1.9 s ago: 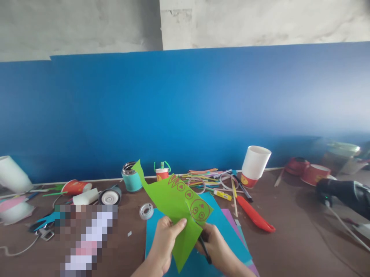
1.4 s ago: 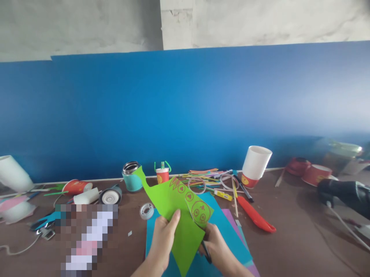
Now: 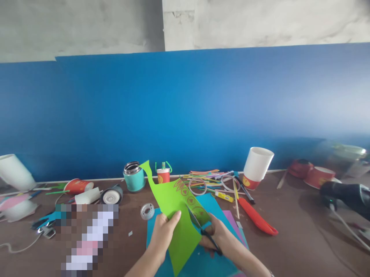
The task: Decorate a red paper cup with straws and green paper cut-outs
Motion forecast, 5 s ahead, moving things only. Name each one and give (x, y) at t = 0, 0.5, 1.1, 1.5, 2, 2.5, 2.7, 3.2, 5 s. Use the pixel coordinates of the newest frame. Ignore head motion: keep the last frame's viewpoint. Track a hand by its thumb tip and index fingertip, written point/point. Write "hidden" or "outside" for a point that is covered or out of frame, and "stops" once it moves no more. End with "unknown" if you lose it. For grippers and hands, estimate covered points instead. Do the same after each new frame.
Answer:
black-handled scissors: (204, 232) (202, 229) (204, 226) (204, 225) (204, 224) (205, 222) (215, 220) (204, 220) (198, 226)
large green paper sheet: (177, 218) (180, 220) (184, 223) (186, 224) (189, 224) (189, 226) (178, 234) (176, 237) (175, 252)
green paper strip with red drawings: (193, 203) (195, 205) (199, 206) (199, 206) (202, 208) (213, 253) (207, 242) (207, 242) hidden
right hand: (198, 239)/(197, 224) (200, 242)/(199, 239) (197, 232)/(203, 239) (198, 230)/(201, 236) (196, 228)/(195, 232) (196, 222)/(200, 228) (204, 219)/(207, 213) (211, 233)/(205, 221) (193, 232)/(192, 233)

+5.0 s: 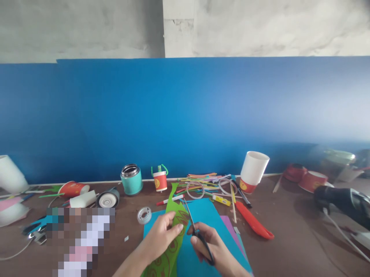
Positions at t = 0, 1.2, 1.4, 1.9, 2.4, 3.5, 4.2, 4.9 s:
black-handled scissors: (195, 230) (202, 231) (199, 223) (207, 208) (192, 225) (194, 225) (194, 222) (194, 222)
green paper strip with red drawings: hidden (161, 249) (168, 251) (176, 211) (166, 210) (168, 209) (168, 207) (167, 206)
right hand: (190, 236)/(189, 237) (195, 241)/(196, 232) (189, 232)/(192, 222) (197, 211)/(202, 209) (184, 227)/(184, 232) (186, 225)/(187, 230) stops

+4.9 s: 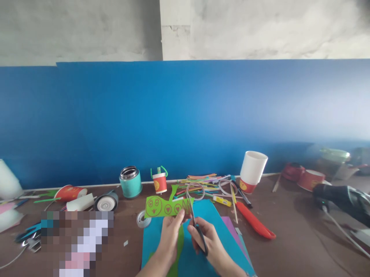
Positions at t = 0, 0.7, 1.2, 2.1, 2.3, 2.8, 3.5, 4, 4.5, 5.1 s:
black-handled scissors: (195, 224) (194, 226) (194, 225) (201, 218) (193, 229) stops
green paper strip with red drawings: (168, 208) (166, 205) (164, 204) (192, 190) (182, 184) (196, 192) (196, 193) (196, 194) stops
left hand: (185, 210)/(190, 213) (183, 208)/(187, 210) (181, 208)/(186, 209) (181, 206)/(181, 211) (174, 203)/(175, 208) (183, 208)/(182, 216) (184, 209)/(182, 216) (183, 208)/(180, 216) (184, 209)/(181, 217) (186, 210)/(182, 218)
right hand: (187, 226)/(189, 231) (186, 225)/(190, 233) (185, 226)/(190, 233) (193, 217)/(194, 226) (184, 232)/(187, 238) stops

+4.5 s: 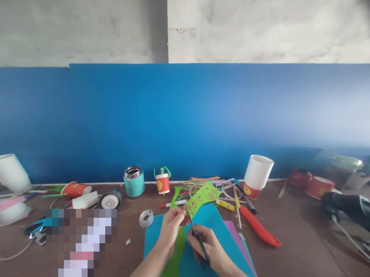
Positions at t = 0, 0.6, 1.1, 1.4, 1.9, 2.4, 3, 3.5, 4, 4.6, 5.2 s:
black-handled scissors: (194, 232) (194, 232) (195, 232) (194, 232) (194, 232) (194, 234) (194, 235) (193, 237) (206, 232) (206, 222) (208, 222)
green paper strip with red drawings: (199, 198) (201, 198) (202, 199) (202, 200) (202, 201) (204, 206) (204, 210) (204, 220) (197, 202) (197, 213) (199, 214)
left hand: (187, 211)/(183, 219) (188, 212)/(184, 220) (188, 214)/(185, 220) (188, 214)/(184, 220) (187, 215)/(184, 220) (185, 216)/(182, 220) (184, 217)/(179, 219) (182, 220)/(178, 220) (182, 214)/(177, 216) (196, 232)/(193, 238) (191, 235)/(197, 239)
right hand: (185, 236)/(189, 242) (185, 234)/(190, 241) (185, 235)/(189, 241) (185, 235)/(189, 242) (185, 236)/(190, 244) (185, 239)/(191, 247) (185, 240)/(191, 249) (186, 242)/(192, 251) (195, 227)/(197, 224) (197, 228)/(196, 220) (198, 226)/(197, 219)

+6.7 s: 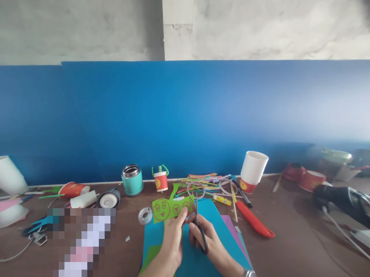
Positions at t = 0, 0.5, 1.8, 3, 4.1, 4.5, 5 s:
green paper strip with red drawings: (173, 209) (173, 208) (169, 204) (171, 204) (176, 189) (174, 193) (190, 184)
left hand: (187, 207)/(191, 214) (185, 207)/(187, 213) (183, 205)/(185, 215) (188, 207)/(192, 212) (184, 204)/(184, 203) (189, 210)/(188, 209) (183, 204)/(181, 211)
right hand: (189, 223)/(187, 226) (189, 223)/(189, 229) (185, 225)/(189, 232) (187, 223)/(190, 231) (184, 226)/(189, 234) (185, 226)/(189, 233) (183, 231)/(188, 237)

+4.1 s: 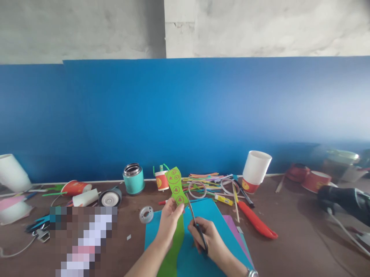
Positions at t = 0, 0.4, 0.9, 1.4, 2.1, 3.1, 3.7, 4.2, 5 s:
green paper strip with red drawings: (177, 189) (175, 193) (191, 184) (195, 190) (197, 191) (198, 195) stops
left hand: (185, 204)/(185, 202) (191, 210)/(189, 208) (184, 204)/(183, 211) (186, 208)/(184, 212) (186, 209)/(185, 213) (187, 212)/(185, 216) (188, 214)/(186, 217) (188, 215)/(186, 218) (186, 210)/(186, 217)

